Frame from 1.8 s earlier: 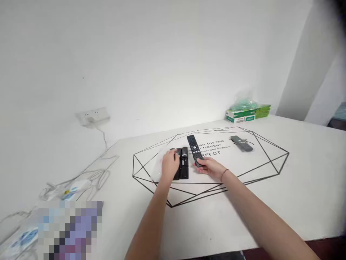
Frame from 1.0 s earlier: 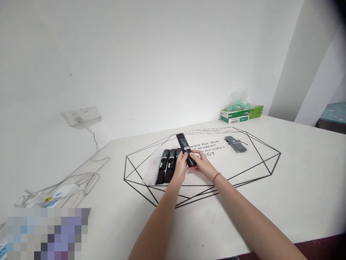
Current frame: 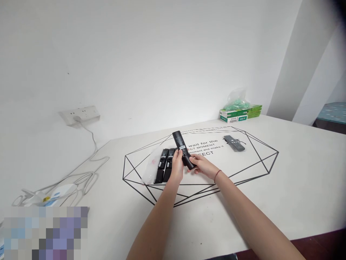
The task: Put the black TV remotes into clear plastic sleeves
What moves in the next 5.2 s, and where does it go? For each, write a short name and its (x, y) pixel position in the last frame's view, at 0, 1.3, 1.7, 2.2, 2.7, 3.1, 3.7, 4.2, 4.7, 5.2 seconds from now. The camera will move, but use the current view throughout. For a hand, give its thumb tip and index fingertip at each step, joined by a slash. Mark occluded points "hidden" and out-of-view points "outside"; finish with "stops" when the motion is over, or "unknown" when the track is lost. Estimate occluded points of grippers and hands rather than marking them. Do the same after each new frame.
black TV remote: (183, 149) (187, 162) (186, 158) stops
black TV remote: (234, 143) (234, 143) (234, 143) (234, 143) (234, 143) (234, 143) (217, 150) (187, 151) (179, 151) (179, 159)
clear plastic sleeve: (234, 143) (234, 143) (234, 143) (234, 143) (234, 143) (234, 143) (216, 150) (187, 156) (176, 147) (164, 140)
black battery cover: hidden (202, 167) (199, 167) (190, 179) (185, 174) stops
left hand: (182, 150)/(185, 150) (193, 176)/(192, 172) (188, 169)/(186, 170) (186, 164)/(185, 167) (179, 159)/(180, 162) (182, 161)/(183, 164) (185, 161)/(187, 164) (188, 155)/(189, 155) (177, 150)/(180, 148) (169, 146)/(174, 143)
right hand: (189, 158)/(186, 160) (202, 162)/(203, 159) (200, 175)/(198, 166) (190, 188)/(192, 175) (187, 180)/(188, 173) (218, 150)/(218, 146) (214, 147)/(215, 148) (187, 168)/(187, 168) (186, 168)/(186, 170) (184, 176)/(183, 172)

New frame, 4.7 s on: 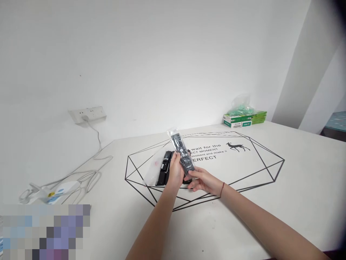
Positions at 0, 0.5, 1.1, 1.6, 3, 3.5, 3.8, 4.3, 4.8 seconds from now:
black TV remote: (183, 153) (183, 161) (191, 156) (190, 159) (190, 158) (190, 157) (189, 157) (188, 155) (198, 159)
clear plastic sleeve: (181, 149) (169, 141) (145, 156) (156, 161) (154, 168) stops
left hand: (180, 152)/(184, 151) (173, 148)/(178, 145) (144, 153)/(143, 153) (153, 162)/(154, 162) (193, 159)/(196, 163) (193, 161)/(196, 166) (192, 159)/(196, 161) (190, 157)/(193, 156) (187, 157)/(185, 154)
right hand: (190, 171)/(188, 173) (188, 179)/(186, 175) (195, 164)/(197, 166) (195, 166)/(197, 169) (192, 165)/(191, 168) (191, 166)/(191, 166) (191, 166)/(189, 166) (191, 167)/(189, 166) (198, 162)/(202, 167)

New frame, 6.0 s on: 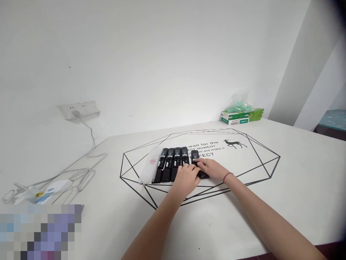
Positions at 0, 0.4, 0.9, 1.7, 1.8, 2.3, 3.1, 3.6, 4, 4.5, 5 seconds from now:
black battery cover: (202, 175) (199, 182) (197, 185) (197, 174) stops
left hand: (198, 175)/(200, 172) (192, 182)/(199, 180) (199, 197)/(197, 185) (195, 180)/(198, 178) (196, 180)/(197, 176) (190, 179)/(186, 174) (185, 175)/(183, 170) (181, 166)/(180, 172) (177, 157)/(175, 167) (175, 160)/(177, 162) (175, 162)/(178, 162)
right hand: (198, 163)/(195, 163) (196, 171)/(193, 162) (197, 169)/(193, 164) (199, 166)/(193, 167) (199, 166)/(193, 166) (198, 167)/(193, 163) (197, 176)/(194, 168) (205, 159)/(206, 164) (205, 161)/(210, 166) stops

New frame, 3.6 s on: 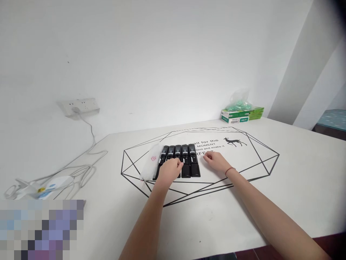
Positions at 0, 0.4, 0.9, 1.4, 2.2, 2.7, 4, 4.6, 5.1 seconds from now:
black battery cover: (195, 170) (195, 170) (195, 170) (195, 170) (195, 170) (195, 170) (195, 171) (194, 162) hidden
left hand: (182, 163)/(180, 169) (178, 154)/(176, 164) (176, 157)/(177, 159) (176, 159)/(178, 159) (178, 159)/(179, 161) (178, 160)/(180, 161) (178, 161)/(181, 162) (183, 162)/(184, 163) (182, 162)/(184, 163)
right hand: (205, 156)/(206, 162) (206, 159)/(210, 164) (205, 159)/(210, 165) (205, 160)/(210, 165) (205, 161)/(210, 165) (205, 162)/(209, 165) (197, 178)/(197, 168) (193, 164)/(192, 159) (191, 159)/(196, 161)

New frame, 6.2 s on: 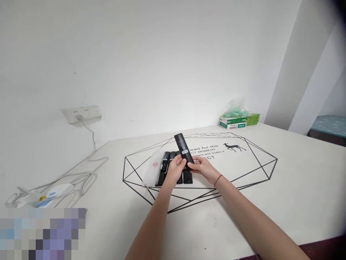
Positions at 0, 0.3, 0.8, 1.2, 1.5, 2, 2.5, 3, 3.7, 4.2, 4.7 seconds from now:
black TV remote: (184, 150) (183, 155) (185, 157) (180, 163) (176, 171) (175, 174) (175, 171) (171, 161) (182, 149) (189, 149) (188, 144)
clear plastic sleeve: (152, 168) (152, 168) (153, 167) (145, 158) (142, 158) (147, 157) (157, 156) (167, 157) (182, 149) (189, 149) (188, 144)
left hand: (187, 158)/(186, 155) (190, 161)/(187, 160) (152, 166)/(149, 166) (141, 157)/(143, 154) (138, 159)/(139, 154) (143, 154)/(144, 153) (160, 150)/(151, 148) (172, 153)/(172, 154) (190, 157)/(187, 155) (190, 158)/(191, 157) (183, 154)/(184, 152)
right hand: (188, 164)/(187, 161) (188, 167)/(189, 162) (187, 165)/(184, 167) (183, 170)/(185, 176) (181, 177)/(183, 182) (180, 180)/(182, 185) (179, 175)/(182, 183) (180, 175)/(181, 160) (191, 162)/(186, 152) (195, 160)/(188, 154) (195, 160)/(186, 153)

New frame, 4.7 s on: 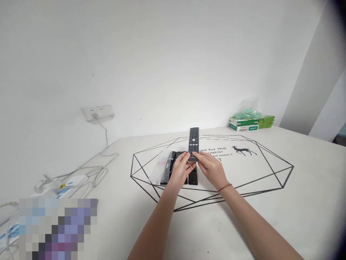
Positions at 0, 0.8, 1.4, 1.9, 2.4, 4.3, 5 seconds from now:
black TV remote: (192, 161) (192, 161) (192, 161) (192, 161) (192, 161) (192, 161) (187, 153)
black TV remote: (194, 145) (192, 143) (225, 151) (220, 153) stops
clear plastic sleeve: (194, 145) (192, 143) (225, 151) (220, 153) stops
left hand: (189, 155)/(190, 153) (193, 158)/(189, 154) (195, 163)/(195, 156) (195, 165)/(197, 162) (189, 164)/(191, 162) (193, 169)/(194, 167) (191, 161)/(192, 156)
right hand: (200, 161)/(192, 154) (197, 157)/(197, 153) (230, 157)/(225, 155) (221, 160)/(222, 156) (217, 159)/(220, 155) (194, 168)/(194, 171) (193, 166)/(191, 161)

